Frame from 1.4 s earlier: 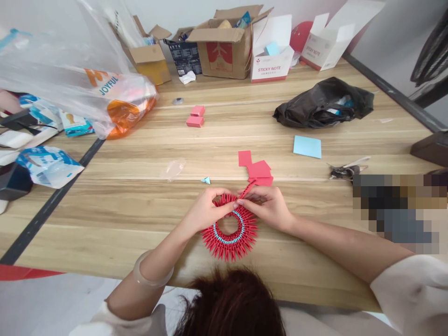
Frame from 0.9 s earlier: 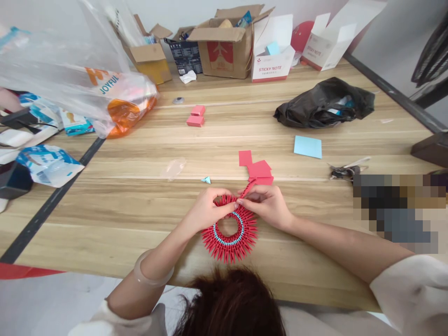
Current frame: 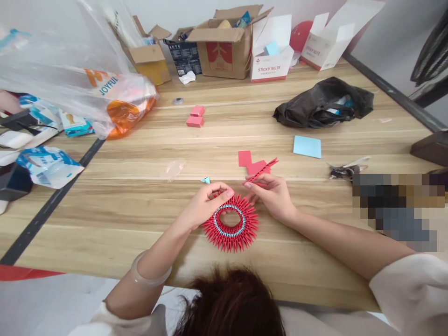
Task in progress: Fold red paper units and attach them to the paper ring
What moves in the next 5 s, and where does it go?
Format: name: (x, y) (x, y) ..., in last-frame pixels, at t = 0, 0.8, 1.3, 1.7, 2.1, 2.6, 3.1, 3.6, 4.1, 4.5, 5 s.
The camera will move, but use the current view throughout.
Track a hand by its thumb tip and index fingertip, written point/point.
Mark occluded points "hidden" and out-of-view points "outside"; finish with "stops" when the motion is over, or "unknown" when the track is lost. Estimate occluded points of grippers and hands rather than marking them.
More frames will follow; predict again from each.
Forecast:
stack of folded red paper units: (262, 171) (257, 171) (260, 173) (260, 174) (258, 174) (253, 175) (249, 179) (246, 182) (248, 179) (248, 182) (246, 187)
left hand: (236, 193)/(233, 198) (230, 187)/(232, 190) (234, 192)/(231, 198) (236, 201)/(236, 196) (236, 201)/(235, 196) (236, 200)/(234, 200) (237, 205)/(233, 209) (237, 208)/(234, 210) (237, 206)/(233, 210) (237, 206)/(230, 211) (237, 206)/(235, 207)
right hand: (245, 184)/(246, 184) (246, 185)/(244, 176) (245, 186)/(243, 180) (246, 183)/(244, 178) (246, 183)/(247, 179) (243, 188)/(244, 181) (241, 193)/(241, 187) (239, 195)/(241, 193) (239, 196)/(239, 190) (239, 198)/(238, 192) (238, 203)/(236, 200)

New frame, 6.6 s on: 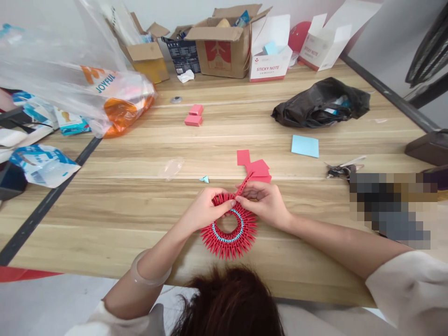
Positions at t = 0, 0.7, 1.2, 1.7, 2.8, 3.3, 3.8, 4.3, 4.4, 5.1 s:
red and blue paper ring: (229, 226) (229, 226) (228, 226) (227, 227) (227, 225) (230, 216) (236, 215) (236, 215) (236, 216) (231, 221)
stack of folded red paper units: (244, 184) (242, 191) (243, 191) (243, 191) (251, 175) (261, 170) (261, 183) (261, 175) (259, 171) (250, 175)
left hand: (237, 203)/(234, 207) (234, 203)/(235, 204) (235, 203)/(236, 205) (234, 204)/(236, 206) (236, 198)/(235, 205) (231, 187)/(229, 185) (233, 186)/(228, 192) (236, 191)/(230, 191) (237, 194)/(231, 191) (237, 199)/(234, 198)
right hand: (237, 201)/(236, 196) (236, 202)/(236, 200) (236, 202)/(236, 200) (236, 203)/(235, 198) (240, 191)/(241, 184) (247, 181)/(249, 176) (247, 187)/(244, 183) (246, 184)/(247, 179) (245, 182)/(247, 175) (240, 190)/(242, 184)

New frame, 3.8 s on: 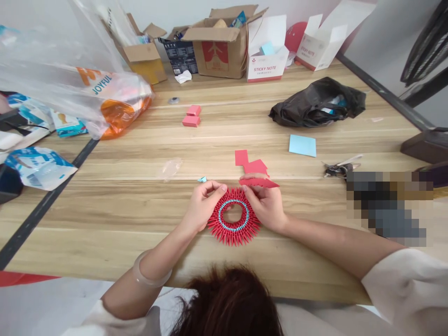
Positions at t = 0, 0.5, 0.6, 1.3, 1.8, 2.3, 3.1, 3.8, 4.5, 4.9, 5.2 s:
red and blue paper ring: (234, 216) (234, 215) (234, 216) (229, 222) (228, 224) (226, 226) (225, 226) (225, 226) (226, 225) (227, 227) (227, 218)
stack of folded red paper units: (259, 183) (259, 175) (257, 171) (247, 175) (245, 176) (243, 178) (243, 181) (241, 185) (240, 184) (243, 185) (250, 177)
left hand: (231, 186)/(226, 192) (234, 191)/(228, 191) (235, 194)/(229, 191) (235, 200)/(232, 198) (235, 202)/(229, 199) (234, 204)/(228, 201) (235, 205)/(230, 202) (236, 202)/(232, 198) (235, 204)/(234, 197) (236, 203)/(234, 199) (232, 195)/(231, 191)
right hand: (245, 187)/(242, 184) (244, 184)/(244, 179) (243, 182)/(245, 175) (238, 190)/(240, 184) (236, 193)/(238, 189) (236, 195)/(238, 190) (235, 198)/(235, 190) (233, 203)/(232, 196) (233, 200)/(236, 197) (236, 195)/(239, 191) (239, 187)/(240, 179)

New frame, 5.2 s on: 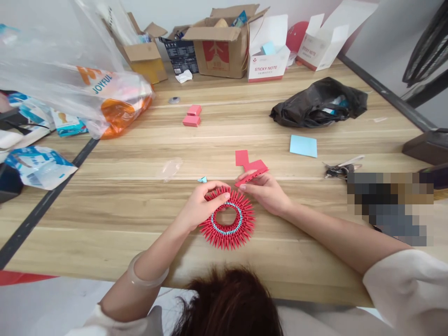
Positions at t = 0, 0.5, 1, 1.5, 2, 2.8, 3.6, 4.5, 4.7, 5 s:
stack of folded red paper units: (251, 177) (246, 179) (243, 181) (242, 180) (242, 182) (240, 188) (239, 184) (250, 172) (250, 181) (252, 183)
left hand: (233, 195)/(231, 192) (232, 196)/(231, 195) (234, 200)/(231, 199) (234, 201)/(232, 200) (233, 199)/(231, 200) (235, 205)/(233, 197) (233, 199)/(231, 198) (231, 193)/(231, 189) (232, 195)/(230, 194) (232, 197)/(229, 195)
right hand: (240, 187)/(240, 180) (239, 191)/(237, 184) (237, 194)/(239, 189) (237, 195)/(239, 190) (236, 199)/(233, 190) (233, 203)/(229, 195) (233, 199)/(235, 193) (241, 188)/(242, 179) (240, 192)/(239, 183) (241, 189)/(239, 185)

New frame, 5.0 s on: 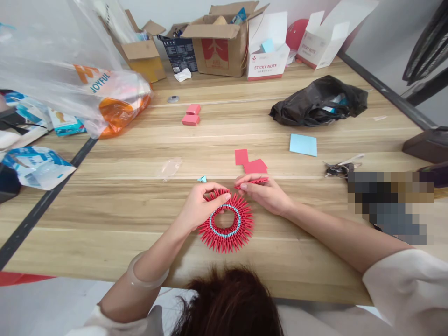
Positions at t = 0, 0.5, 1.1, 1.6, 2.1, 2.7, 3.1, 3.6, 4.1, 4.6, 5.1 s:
stack of folded red paper units: (252, 183) (245, 180) (243, 181) (243, 181) (243, 183) (242, 184) (242, 183) (242, 184) (240, 187) stops
left hand: (232, 196)/(229, 195) (232, 198)/(230, 195) (232, 200)/(229, 199) (233, 200)/(230, 200) (233, 202)/(231, 201) (234, 203)/(231, 204) (234, 206)/(232, 203) (235, 206)/(230, 205) (235, 206)/(231, 204) (236, 202)/(233, 197) (234, 201)/(231, 197)
right hand: (241, 188)/(239, 184) (241, 187)/(241, 176) (238, 192)/(241, 184) (238, 192)/(237, 181) (237, 194)/(238, 185) (237, 196)/(235, 184) (236, 196)/(233, 183) (236, 197)/(233, 184) (233, 201)/(231, 188) stops

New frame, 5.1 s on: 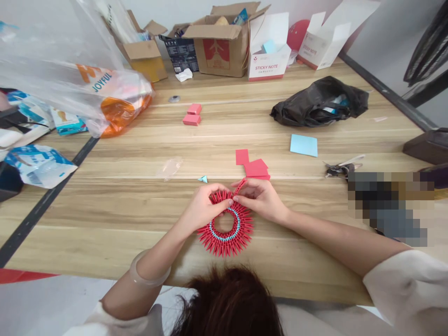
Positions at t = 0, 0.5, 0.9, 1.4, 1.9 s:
stack of folded red paper units: (239, 189) (243, 181) (247, 179) (244, 183) (251, 181)
left hand: (235, 201)/(232, 197) (235, 202)/(232, 197) (233, 203)/(238, 195) (231, 197)/(229, 196) (227, 191)/(226, 188)
right hand: (234, 199)/(231, 188) (236, 192)/(236, 183) (240, 191)/(240, 182) (239, 193)/(238, 188) (240, 188)/(240, 181)

